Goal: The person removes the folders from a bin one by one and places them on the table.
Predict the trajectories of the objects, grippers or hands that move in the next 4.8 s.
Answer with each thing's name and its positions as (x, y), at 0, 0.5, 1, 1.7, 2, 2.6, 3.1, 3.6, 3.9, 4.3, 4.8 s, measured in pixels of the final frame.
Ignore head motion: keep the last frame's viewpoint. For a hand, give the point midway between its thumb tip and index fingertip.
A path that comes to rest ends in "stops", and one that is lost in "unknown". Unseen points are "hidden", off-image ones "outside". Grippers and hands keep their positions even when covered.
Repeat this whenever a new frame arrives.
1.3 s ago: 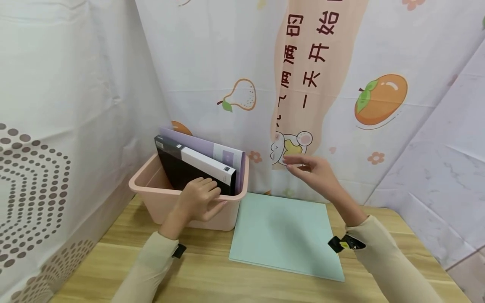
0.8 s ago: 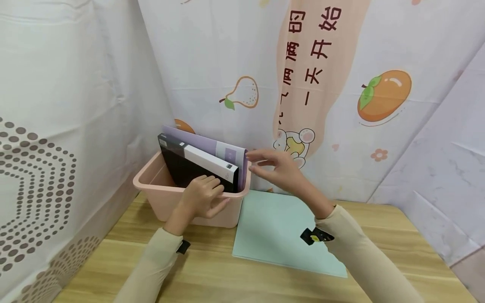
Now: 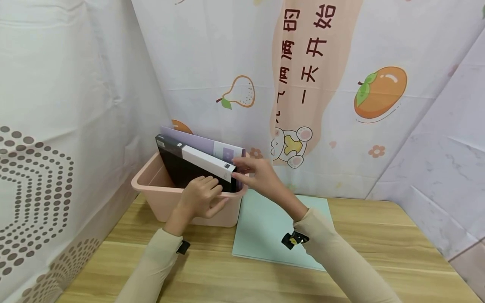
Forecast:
black folder with white spine label: (196, 167) (196, 168) (196, 168) (195, 168) (195, 166) (199, 160) (206, 147) (205, 141) (201, 141) (195, 143) (191, 145)
right hand: (230, 170) (227, 172) (224, 173) (224, 173) (225, 169) (236, 153) (253, 147) (261, 144) (260, 147) stops

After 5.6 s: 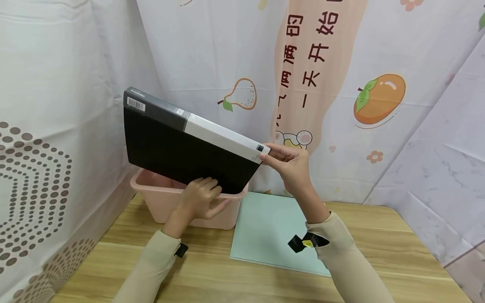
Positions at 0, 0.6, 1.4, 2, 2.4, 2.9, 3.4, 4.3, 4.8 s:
right hand: (260, 152) (260, 154) (257, 157) (255, 157) (255, 158) (255, 160) (255, 160) stops

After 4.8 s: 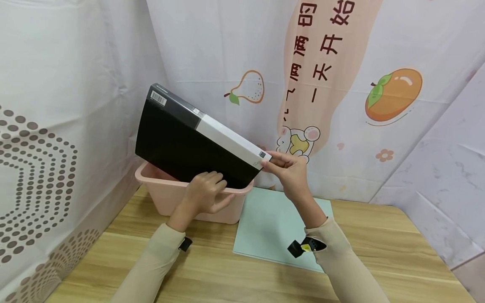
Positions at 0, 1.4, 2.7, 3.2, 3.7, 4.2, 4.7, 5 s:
black folder with white spine label: (199, 143) (199, 143) (202, 142) (207, 135) (209, 132) (214, 127) (221, 119) (227, 113)
right hand: (262, 159) (261, 163) (263, 160) (271, 156) (274, 155) (282, 149) (292, 140) (301, 134)

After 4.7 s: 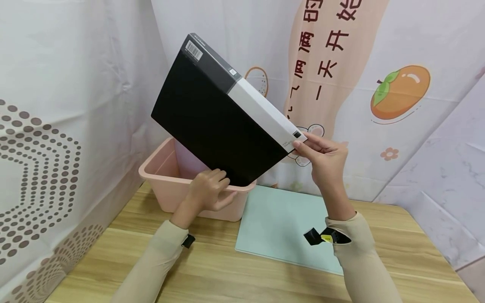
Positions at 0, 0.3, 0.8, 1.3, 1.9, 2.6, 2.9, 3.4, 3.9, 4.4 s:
black folder with white spine label: (224, 116) (230, 110) (248, 104) (262, 132) (275, 141) (305, 158) (314, 165) (340, 173) (344, 191) (328, 207)
right hand: (296, 138) (305, 132) (326, 125) (344, 133) (360, 139) (398, 149) (410, 151) (436, 157) (433, 166) (406, 176)

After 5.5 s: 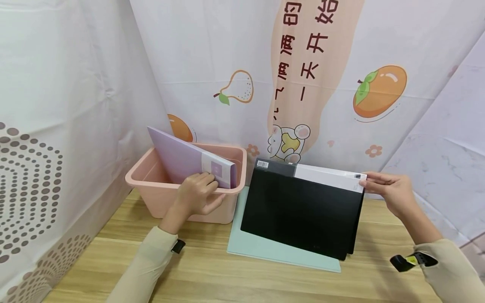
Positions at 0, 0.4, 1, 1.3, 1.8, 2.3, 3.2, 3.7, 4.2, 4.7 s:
black folder with white spine label: (303, 208) (300, 211) (293, 215) (289, 217) (288, 218) (290, 221) (285, 221) stops
right hand: (364, 180) (358, 182) (348, 183) (343, 183) (339, 184) (338, 186) (330, 185) (326, 185) (324, 189) (323, 192)

